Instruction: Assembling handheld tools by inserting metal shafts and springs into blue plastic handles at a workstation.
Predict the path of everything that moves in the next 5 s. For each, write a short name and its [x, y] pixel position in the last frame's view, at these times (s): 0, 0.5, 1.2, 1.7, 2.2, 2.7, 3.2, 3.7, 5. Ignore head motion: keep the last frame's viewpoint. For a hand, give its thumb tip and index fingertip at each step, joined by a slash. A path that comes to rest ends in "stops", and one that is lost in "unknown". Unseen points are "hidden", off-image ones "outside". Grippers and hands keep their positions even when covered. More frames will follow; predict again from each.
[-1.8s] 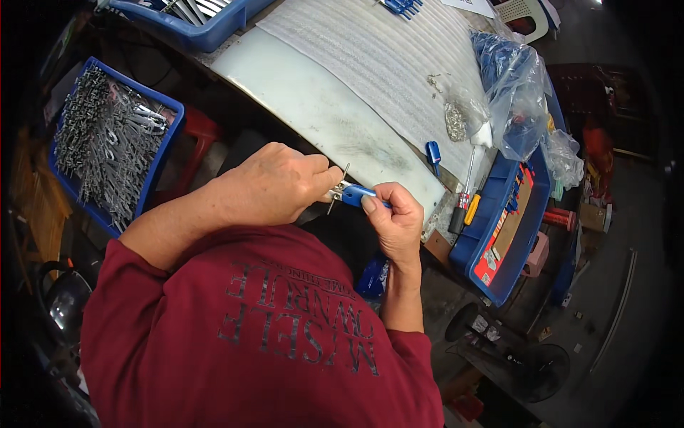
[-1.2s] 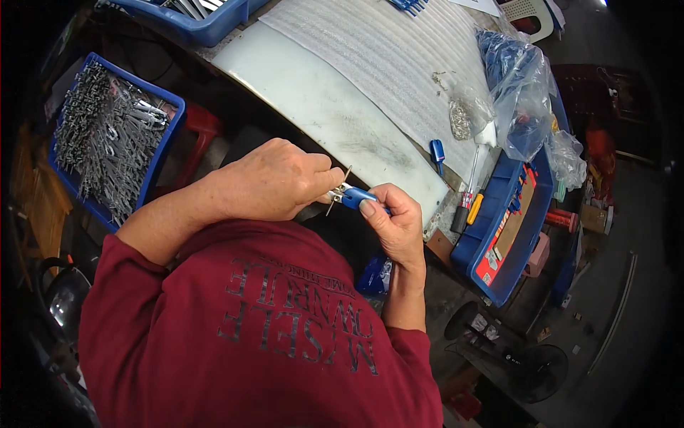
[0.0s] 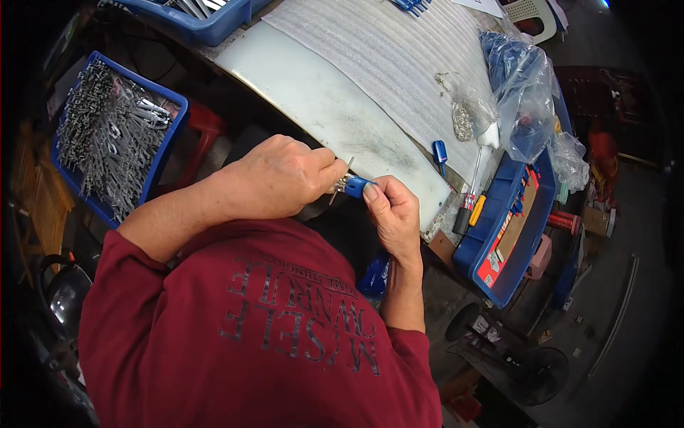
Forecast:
left hand: [323, 188]/[334, 171] [324, 189]/[337, 170] [323, 194]/[336, 173] [323, 188]/[334, 171] [327, 191]/[327, 173] [324, 186]/[336, 168] [330, 186]/[337, 168] [331, 185]/[335, 167] [341, 185]/[343, 167]
right hand: [365, 190]/[367, 200] [365, 190]/[368, 202] [365, 190]/[366, 201] [386, 181]/[369, 199] [363, 190]/[366, 200] [366, 186]/[369, 196] [385, 178]/[369, 185] [370, 180]/[369, 187] [375, 177]/[375, 181]

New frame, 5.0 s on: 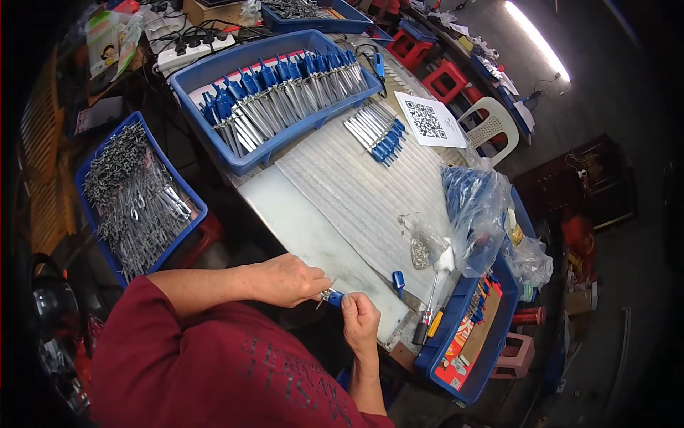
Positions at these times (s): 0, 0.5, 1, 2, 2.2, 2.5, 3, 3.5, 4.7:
metal compass with blue handle: [325, 295] [324, 299] [324, 300] [325, 301] [326, 300] [326, 300] [325, 300] [325, 303] [354, 151]
left hand: [317, 301]/[320, 288] [315, 304]/[318, 291] [315, 305]/[319, 292] [316, 307]/[319, 294] [316, 305]/[321, 292] [317, 306]/[321, 293] [315, 306]/[321, 292] [315, 309]/[320, 296] [347, 150]/[351, 148]
right hand: [344, 297]/[344, 301] [339, 304]/[340, 308] [340, 305]/[341, 310] [342, 304]/[344, 308] [343, 303]/[345, 307] [343, 304]/[344, 309] [343, 303]/[344, 309] [341, 308]/[342, 313] [356, 293]/[359, 287]

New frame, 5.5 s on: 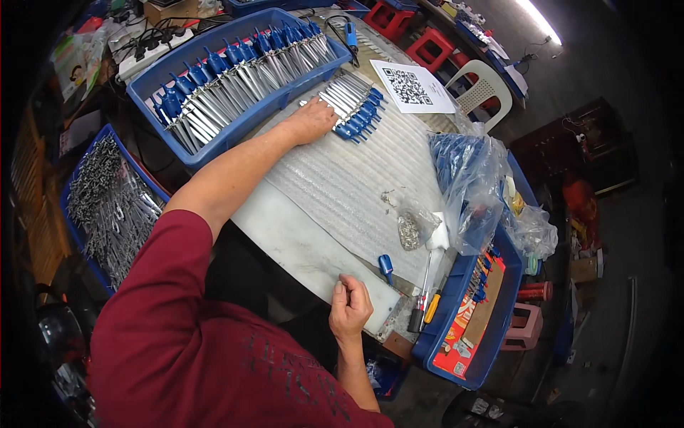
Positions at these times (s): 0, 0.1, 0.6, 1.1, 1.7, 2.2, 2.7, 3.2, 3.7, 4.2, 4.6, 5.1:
bare metal compass frame: hidden hidden hidden hidden hidden hidden hidden [83, 212] [237, 287] [302, 285] stops
left hand: [326, 124]/[327, 122] [327, 123]/[328, 121] [327, 125]/[329, 123] [255, 236]/[252, 227] [91, 212]/[90, 212] [89, 238]/[86, 243] [82, 237]/[84, 240] [71, 211]/[76, 204] [226, 273]/[241, 272] [295, 261]/[305, 252] [302, 275]/[307, 269] [302, 275]/[307, 271]
right hand: [340, 284]/[343, 278] [340, 283]/[343, 277] [341, 284]/[342, 277] [356, 282]/[359, 274] [364, 278]/[366, 269] unknown

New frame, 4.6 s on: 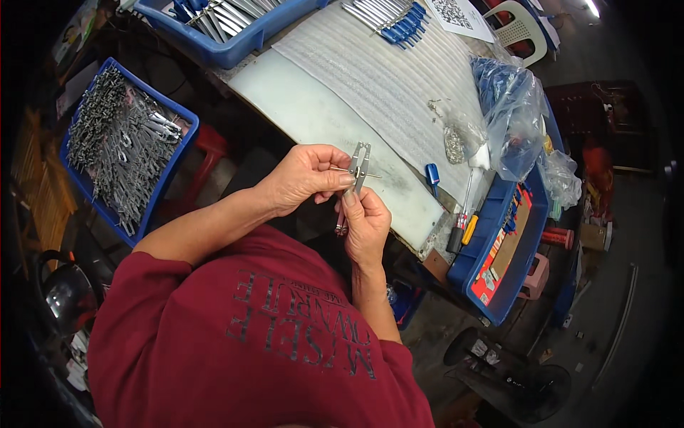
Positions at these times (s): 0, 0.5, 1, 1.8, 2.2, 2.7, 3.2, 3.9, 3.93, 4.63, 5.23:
bare metal compass frame: [353, 186] [350, 188] [348, 189] [354, 193] [354, 195] [351, 195] [347, 203] [346, 196] [346, 195] [350, 188] [349, 187]
left hand: [350, 177]/[353, 172] [349, 178]/[352, 174] [348, 181]/[351, 177] [354, 186]/[362, 181] [354, 186]/[361, 182] [353, 181]/[357, 186] [350, 193]/[352, 197] [352, 202]/[352, 203] [352, 203]/[350, 201] [347, 196]/[353, 177] [343, 197]/[349, 179]
right hand: [350, 193]/[341, 194] [344, 195]/[335, 197] [341, 196]/[332, 194] [366, 191]/[363, 182] [366, 190]/[363, 186] [364, 190]/[359, 188] [371, 187]/[365, 189] [381, 183]/[377, 189] [381, 183]/[376, 189] unknown

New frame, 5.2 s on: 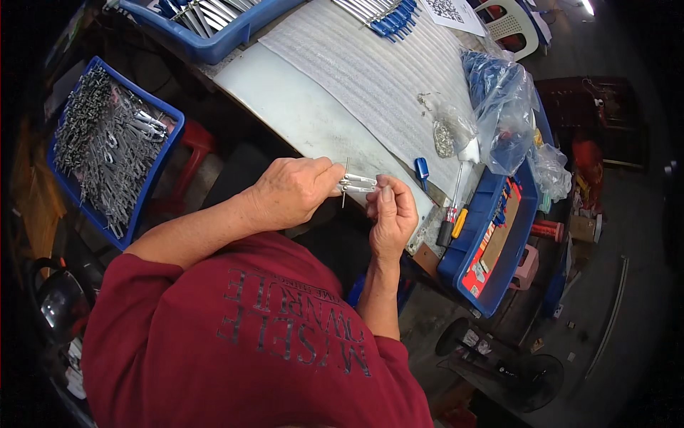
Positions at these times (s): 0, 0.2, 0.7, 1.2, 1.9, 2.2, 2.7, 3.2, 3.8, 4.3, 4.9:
bare metal compass frame: [338, 183] [337, 182] [332, 210] [329, 195] [333, 197] [333, 196] [332, 195] [332, 197] [350, 186] [358, 135] [351, 138]
left hand: [331, 193]/[338, 175] [329, 193]/[336, 175] [319, 218]/[328, 217] [324, 211]/[325, 197] [325, 204]/[333, 187] [324, 203]/[331, 186] [321, 204]/[328, 187] [324, 205]/[332, 188] [342, 192]/[350, 179] [348, 145]/[353, 132] [344, 146]/[347, 134]
right hand: [386, 187]/[379, 179] [390, 191]/[382, 182] [358, 218]/[363, 209] [361, 202]/[360, 210] [363, 200]/[360, 208] [363, 198]/[358, 204] [383, 194]/[365, 202] [369, 199]/[361, 207] [382, 190]/[375, 203] [495, 148]/[486, 151] [480, 116]/[487, 122]

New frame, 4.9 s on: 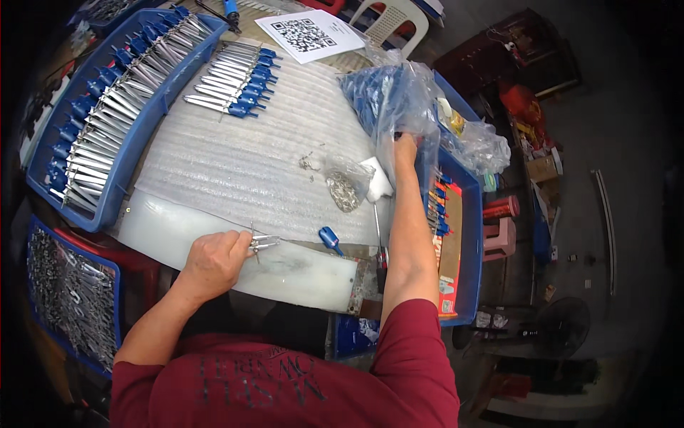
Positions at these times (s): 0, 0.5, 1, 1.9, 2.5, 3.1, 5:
bare metal compass frame: [249, 244] [252, 248] [255, 246] [256, 245] [252, 274] [252, 291] [254, 306]
blue plastic handle: hidden hidden hidden hidden [355, 227] [322, 281] [305, 303]
left hand: [247, 253]/[243, 244] [252, 257]/[246, 248] [254, 256]/[249, 245] [256, 254]/[250, 245] [246, 282]/[246, 271] [247, 299]/[246, 286] [248, 313]/[248, 299]
right hand: [386, 135]/[395, 137] [398, 141]/[401, 142] [393, 138]/[398, 143] [404, 160]/[407, 162] [354, 243]/[362, 216] [324, 288]/[324, 270] [316, 291]/[314, 308]

